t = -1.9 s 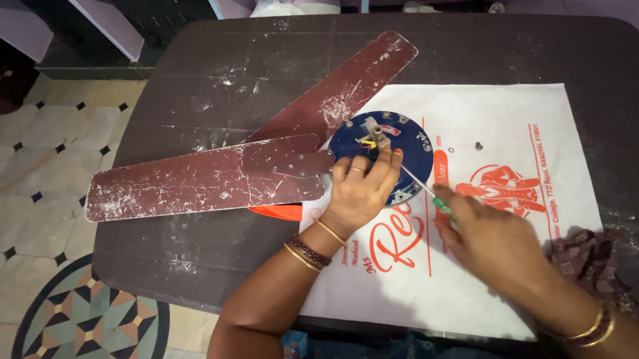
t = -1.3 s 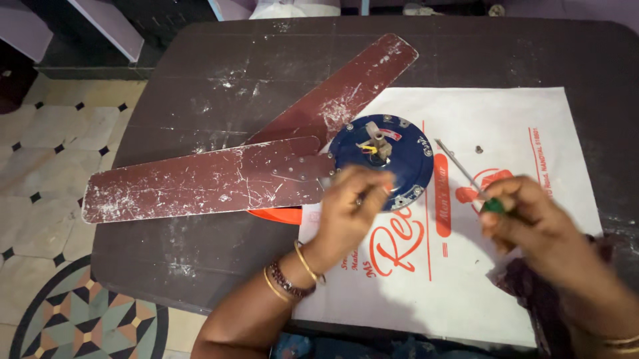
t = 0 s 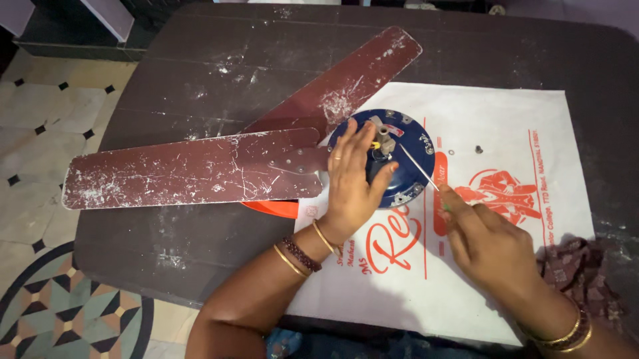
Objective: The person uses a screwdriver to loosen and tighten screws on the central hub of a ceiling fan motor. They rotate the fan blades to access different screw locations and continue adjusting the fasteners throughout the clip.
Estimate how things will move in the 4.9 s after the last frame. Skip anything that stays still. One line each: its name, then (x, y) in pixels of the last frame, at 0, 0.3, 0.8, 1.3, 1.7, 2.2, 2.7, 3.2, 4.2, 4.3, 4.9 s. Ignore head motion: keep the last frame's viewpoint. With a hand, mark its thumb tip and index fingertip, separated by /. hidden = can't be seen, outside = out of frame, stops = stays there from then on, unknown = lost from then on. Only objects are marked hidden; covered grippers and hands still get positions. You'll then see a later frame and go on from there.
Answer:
left hand: (392, 166)/(369, 127) (391, 159)/(376, 127) (390, 159)/(377, 128) (391, 160)/(373, 125) (409, 206)/(416, 170) (404, 181)/(416, 165) (405, 178)/(418, 162) (403, 177)/(419, 161) (416, 174)/(428, 175) (416, 174)/(426, 175) (420, 171)/(433, 172)
right hand: (448, 223)/(444, 186) (443, 223)/(441, 191) (434, 220)/(437, 191) (450, 201)/(426, 195) (439, 210)/(435, 197) (441, 220)/(447, 198) (438, 224)/(440, 197) (444, 210)/(431, 198) (450, 195)/(442, 204) (443, 203)/(437, 196) (452, 199)/(439, 188)

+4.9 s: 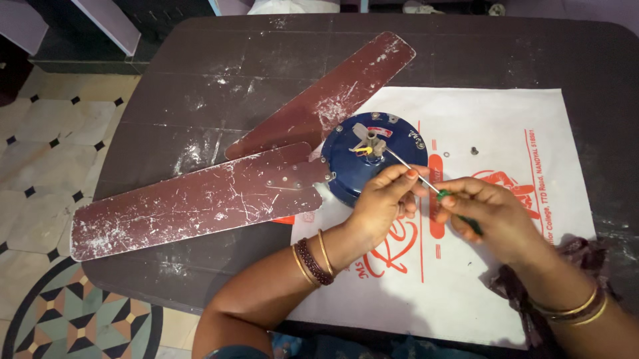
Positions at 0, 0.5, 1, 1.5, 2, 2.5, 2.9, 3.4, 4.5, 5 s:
left hand: (413, 173)/(426, 173) (416, 170)/(420, 176) (413, 171)/(420, 174) (411, 168)/(418, 170) (409, 166)/(420, 168) (406, 165)/(415, 167) (406, 164)/(415, 164) (406, 163)/(416, 161) (410, 164)/(417, 167) (416, 165)/(424, 169)
right hand: (446, 199)/(434, 189) (442, 204)/(438, 188) (432, 217)/(436, 185) (436, 207)/(430, 185) (437, 203)/(429, 183) (447, 192)/(429, 188) (443, 200)/(440, 184) (438, 206)/(439, 183) (436, 218)/(443, 187) (450, 190)/(439, 195)

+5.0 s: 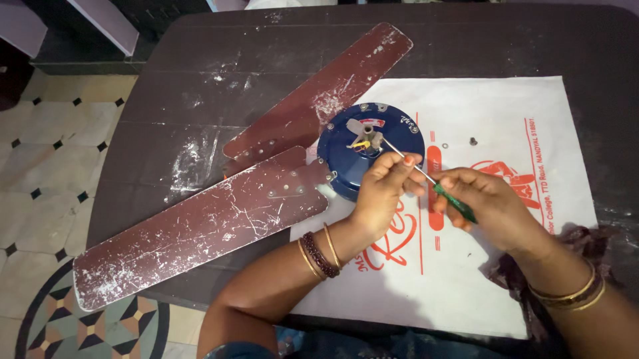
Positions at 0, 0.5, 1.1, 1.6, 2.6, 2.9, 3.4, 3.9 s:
green-handled screwdriver: (437, 185) (436, 180) (451, 175) (437, 192) (434, 191) (433, 193) stops
left hand: (409, 160)/(418, 162) (410, 160)/(417, 154) (389, 179)/(378, 180) (353, 152)/(345, 146) (356, 150)/(352, 146) (354, 149)/(348, 138) (357, 165)/(355, 159) (364, 152)/(356, 154)
right hand: (444, 184)/(434, 189) (438, 189)/(432, 175) (469, 171)/(446, 174) (434, 207)/(432, 179) (433, 205)/(432, 182) (430, 206)/(429, 185) stops

